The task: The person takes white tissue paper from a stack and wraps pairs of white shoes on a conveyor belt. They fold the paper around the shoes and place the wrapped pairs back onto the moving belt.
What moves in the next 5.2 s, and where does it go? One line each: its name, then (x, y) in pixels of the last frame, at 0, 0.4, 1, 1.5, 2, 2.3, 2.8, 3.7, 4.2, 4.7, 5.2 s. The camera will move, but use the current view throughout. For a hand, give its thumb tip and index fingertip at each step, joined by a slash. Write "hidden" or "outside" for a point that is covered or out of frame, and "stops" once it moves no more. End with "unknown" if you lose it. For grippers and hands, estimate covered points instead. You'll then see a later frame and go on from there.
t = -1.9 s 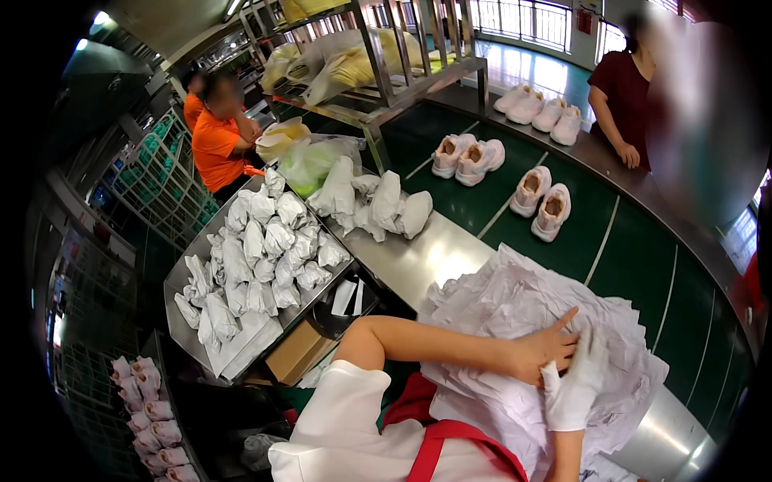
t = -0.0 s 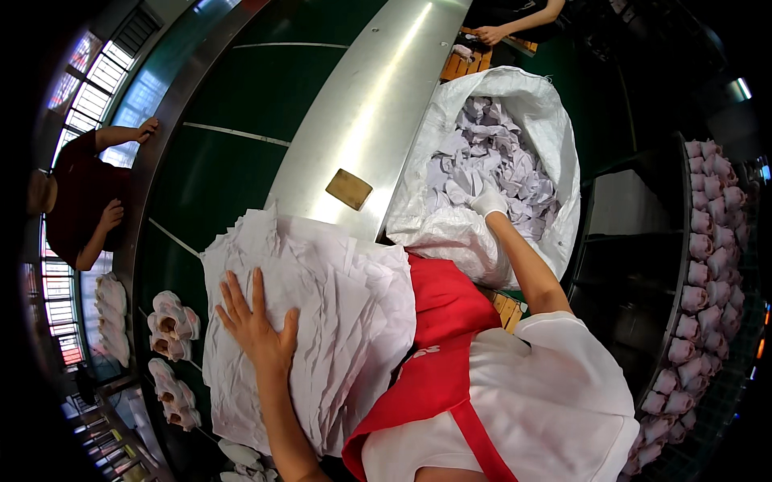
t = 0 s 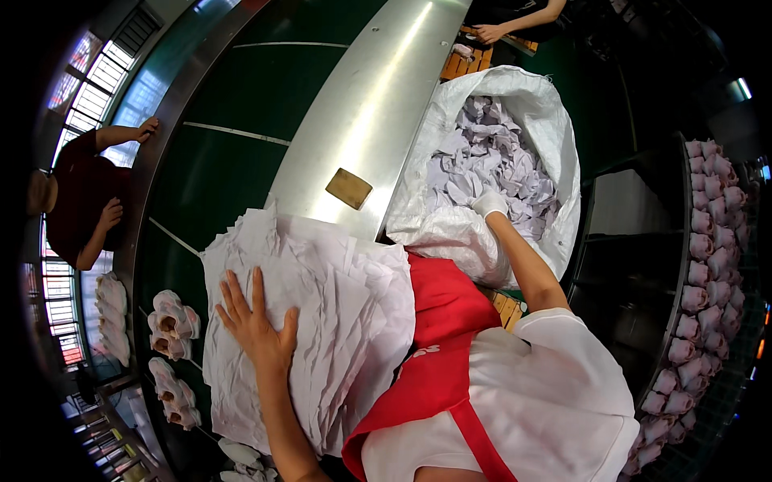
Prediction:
crumpled white tissue sheet: hidden (490, 161) (279, 248) (238, 339) (241, 347) (215, 347) (239, 326) hidden hidden hidden hidden
right hand: (467, 194)/(482, 185) (505, 171)/(505, 171) (302, 238)/(299, 201) (241, 341)/(219, 305) (232, 345)/(217, 311) (219, 319)/(214, 303) (237, 280)/(250, 287) (302, 338)/(248, 314) (463, 140)/(469, 125) (470, 164)/(467, 160) (433, 239)/(428, 236)

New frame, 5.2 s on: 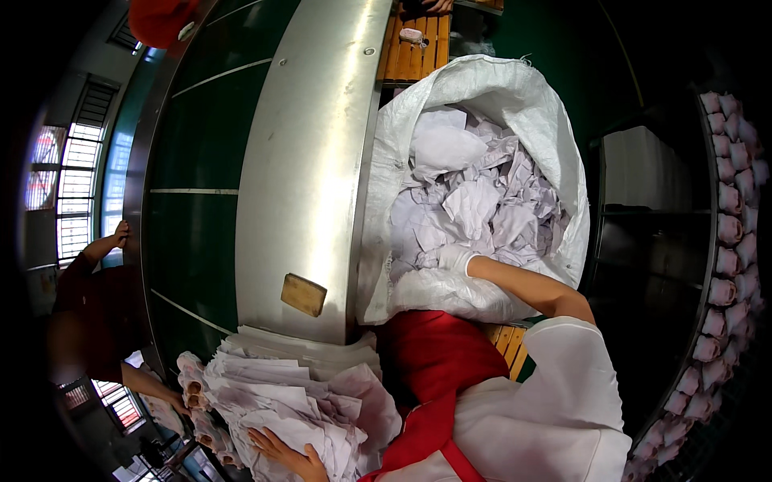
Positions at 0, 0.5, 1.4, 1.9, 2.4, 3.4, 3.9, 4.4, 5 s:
right hand: (426, 273)/(421, 267) (428, 154)/(444, 113) (411, 256)/(402, 244) (413, 268)/(408, 245) (400, 236)/(402, 184) (469, 179)/(479, 150) (497, 245)/(496, 243) (497, 218)/(496, 208) (310, 409)/(281, 342)

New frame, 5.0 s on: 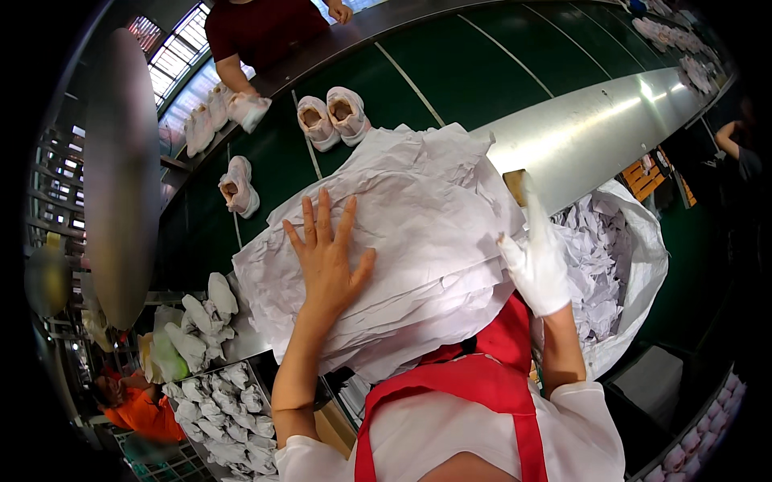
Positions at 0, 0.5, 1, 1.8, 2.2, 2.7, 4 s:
stack of wrinkled white tissue paper: (386, 247) (386, 247) (356, 241) (345, 241) (349, 245) (376, 248) (361, 294)
left hand: (364, 251)/(350, 201) (346, 259)/(323, 215) (281, 260)/(266, 238) (297, 258)/(284, 237) (299, 262)/(286, 240) (356, 273)/(331, 228) (323, 261)/(328, 223)
right hand: (497, 240)/(529, 189) (463, 315)/(467, 276) (464, 246)/(473, 241) (421, 242)/(419, 201) (437, 202)/(437, 187) (424, 195)/(411, 180) (418, 283)/(392, 268)

